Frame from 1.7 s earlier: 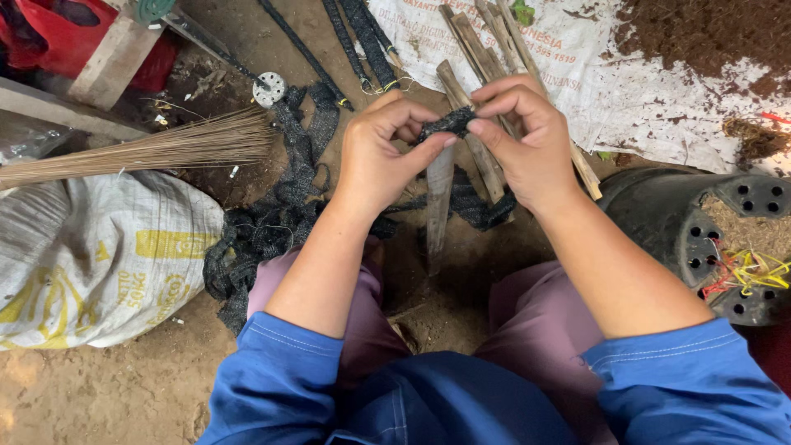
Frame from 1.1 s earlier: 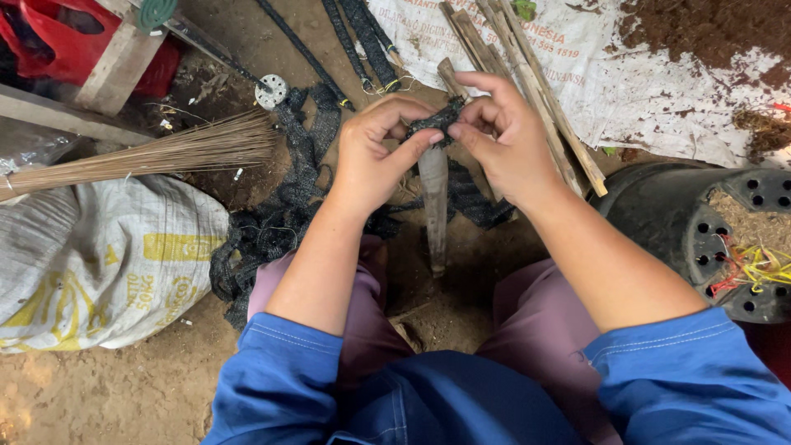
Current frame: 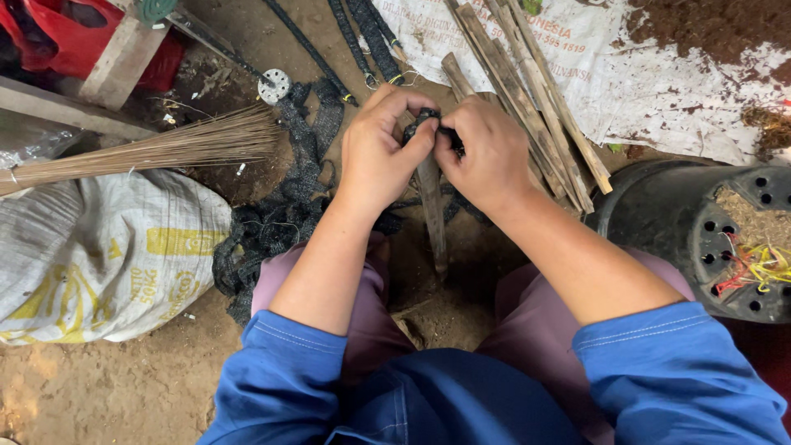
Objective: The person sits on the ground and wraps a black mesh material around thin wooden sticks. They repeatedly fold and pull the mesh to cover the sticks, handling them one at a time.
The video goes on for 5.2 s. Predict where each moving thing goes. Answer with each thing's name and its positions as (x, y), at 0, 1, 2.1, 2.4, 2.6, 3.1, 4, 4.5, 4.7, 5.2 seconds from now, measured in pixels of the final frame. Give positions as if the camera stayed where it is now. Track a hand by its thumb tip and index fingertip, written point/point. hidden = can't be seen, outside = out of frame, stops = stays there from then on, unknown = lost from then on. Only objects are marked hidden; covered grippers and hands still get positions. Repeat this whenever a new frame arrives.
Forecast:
black mesh strip: (430, 124) (408, 122) (432, 159) (413, 152) (409, 169) (396, 162) (418, 159) (445, 154) (450, 158) (466, 145)
pale wooden stick: (430, 198) (428, 211) (401, 217) (393, 200) (400, 187) (448, 180) (439, 188) (455, 186) (461, 184) (461, 177)
left hand: (432, 127)/(429, 110) (423, 132)/(410, 96) (395, 151)/(403, 120) (375, 120)/(371, 88) (366, 107)/(359, 76) (360, 95)/(344, 64) (423, 118)/(425, 84) (456, 112)/(466, 73) (460, 146)/(402, 40) (453, 126)/(443, 114)
right hand: (439, 135)/(450, 124) (410, 161)/(423, 156) (469, 154)/(463, 148) (443, 171)/(445, 175) (419, 209)/(421, 220) (406, 240)/(411, 247) (435, 144)/(438, 109) (455, 125)/(451, 114) (465, 126)/(459, 114) (471, 126)/(472, 119)

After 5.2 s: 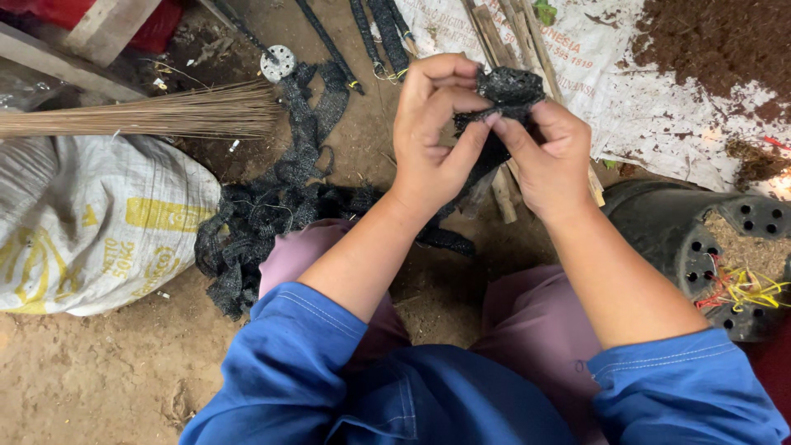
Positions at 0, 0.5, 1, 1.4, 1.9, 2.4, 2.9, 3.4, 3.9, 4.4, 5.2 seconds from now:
black mesh strip: (494, 142) (500, 140) (528, 144) (522, 168) (527, 178) (515, 147) (529, 115) (565, 116) (531, 133) (519, 133) (524, 130)
pale wooden stick: (484, 173) (481, 181) (499, 172) (500, 173) (505, 181) (493, 139) (501, 122) (518, 138) (496, 162) (494, 169) (488, 157)
left hand: (488, 120)/(482, 107) (497, 106)/(482, 91) (514, 128)/(523, 88) (530, 149)/(517, 118) (529, 166)/(519, 140) (512, 123)/(490, 117) (513, 123)/(504, 94) (525, 148)/(528, 111) (512, 151)/(514, 126) (495, 129)/(452, 98) (508, 120)/(486, 98)
right hand: (498, 124)/(500, 118) (509, 122)/(512, 105) (556, 126)/(551, 85) (542, 131)/(572, 105) (555, 168)/(552, 137) (547, 115)/(595, 92) (516, 141)/(539, 125) (590, 74)/(607, 67) (562, 115)/(552, 109) (533, 124)/(545, 111) (521, 112)/(527, 92)

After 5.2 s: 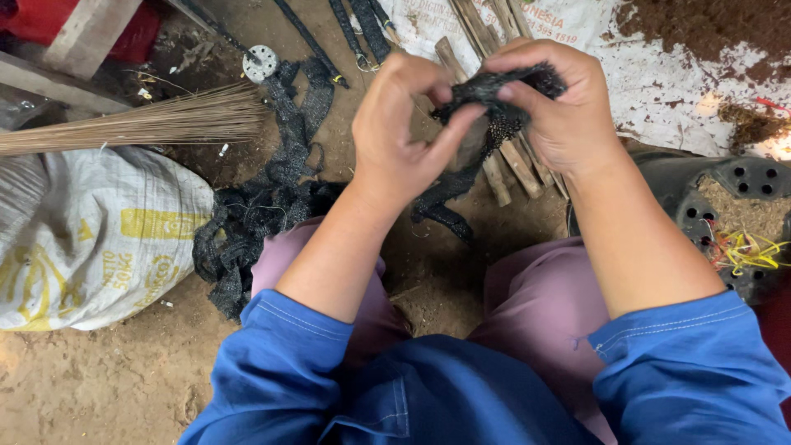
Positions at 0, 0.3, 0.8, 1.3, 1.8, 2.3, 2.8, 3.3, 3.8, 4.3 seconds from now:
black mesh strip: (497, 111) (499, 110) (516, 96) (456, 114) (438, 84) (438, 83) (461, 89) (466, 103) (496, 119) (508, 111)
pale wooden stick: (463, 142) (467, 137) (478, 133) (421, 91) (410, 92) (415, 91) (432, 99) (437, 109) (464, 125) (482, 113)
dark flat wooden slat: (480, 35) (480, 35) (480, 35) (480, 35) (538, 21) (537, 13) (573, 37) (583, 99) (565, 138) (533, 130)
left hand: (478, 103)/(451, 82) (467, 100)/(456, 74) (481, 89)/(465, 69) (394, 48)/(377, 42) (365, 78)/(348, 66) (369, 77)/(349, 61) (393, 85)/(380, 66) (410, 77)/(404, 58) (448, 87)/(447, 71) (485, 70)/(480, 57)
right hand: (495, 94)/(498, 73) (515, 89)/(491, 66) (535, 73)/(535, 58) (580, 109)/(584, 89) (525, 143)/(543, 126) (528, 138)/(546, 124) (553, 136)/(524, 132) (566, 138)/(552, 133) (510, 130)/(527, 108) (462, 139)/(501, 99)

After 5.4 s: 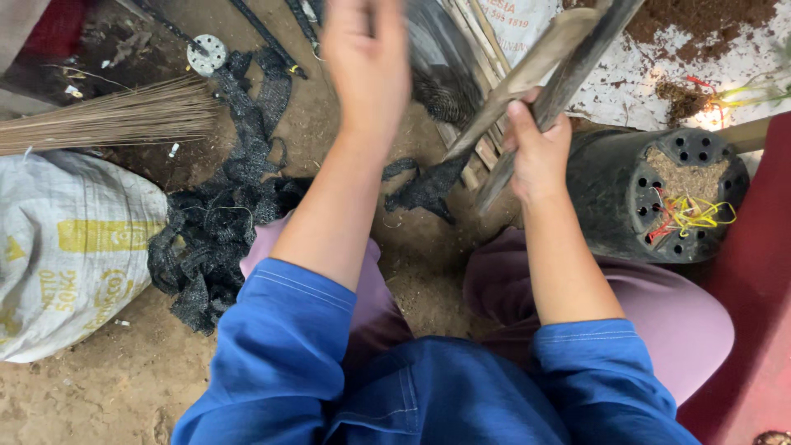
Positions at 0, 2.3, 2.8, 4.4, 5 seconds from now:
black mesh strip: hidden (389, 196) (413, 121) (354, 80) (325, 87)
pale wooden stick: (519, 80) (527, 75) outside (496, 129) (496, 129)
dark flat wooden slat: (559, 93) (573, 79) outside (419, 73) (393, 106)
right hand: (514, 104)/(526, 98) outside (480, 49)/(497, 45) (470, 219)/(471, 209) (457, 217)/(459, 203)

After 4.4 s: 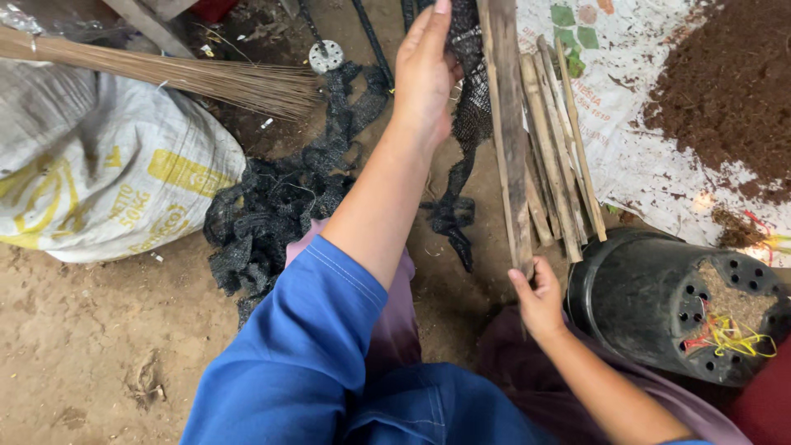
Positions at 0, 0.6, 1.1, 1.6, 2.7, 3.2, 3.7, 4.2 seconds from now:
black mesh strip: (467, 117) (445, 115) (532, 61) (580, 119) (613, 120) (627, 113) (624, 115) (612, 106)
dark flat wooden slat: (509, 130) (486, 150) (488, 151) (514, 170) (559, 146) (566, 145) (551, 159) (541, 159)
left hand: (440, 9)/(462, 8) (437, 17)/(452, 2) (517, 53)/(510, 45) (545, 97)/(549, 67) (600, 109)/(610, 83) (615, 113)/(620, 67) (588, 89)/(599, 77) (600, 103)/(598, 80)
right hand: (512, 272)/(515, 263) (499, 266)/(504, 255) (491, 237)/(485, 217) (567, 167)/(563, 160) (606, 117)/(614, 117) (607, 126)/(613, 113) (600, 124)/(607, 111) (615, 115)/(607, 115)

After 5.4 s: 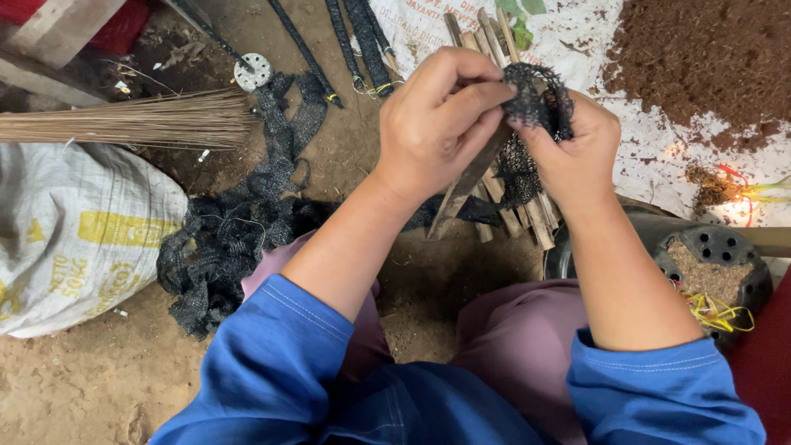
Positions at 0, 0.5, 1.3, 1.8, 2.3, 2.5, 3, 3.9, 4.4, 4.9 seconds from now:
black mesh strip: (531, 117) (531, 109) (519, 124) (530, 124) (521, 125) (520, 119) (497, 106) (477, 77) (495, 84) (471, 121)
dark flat wooden slat: (467, 179) (456, 202) (459, 195) (459, 203) (470, 167) (466, 170) (455, 185) (456, 171) (452, 181) (444, 162)
left hand: (502, 105)/(511, 84) (520, 121)/(524, 102) (519, 114)/(522, 84) (528, 148)/(524, 109) (514, 102)/(512, 66) (510, 93)/(502, 66) (499, 77)/(484, 63) (497, 78)/(483, 49) (498, 70)/(499, 43) (475, 62)/(475, 41)
right hand: (518, 117)/(523, 106) (522, 121)/(518, 111) (511, 126)/(511, 120) (515, 131)/(518, 125) (529, 117)/(534, 103) (537, 105)/(546, 102) (515, 118)/(521, 115) (481, 116)/(485, 122) (479, 128)/(479, 122) (494, 153)/(512, 101)

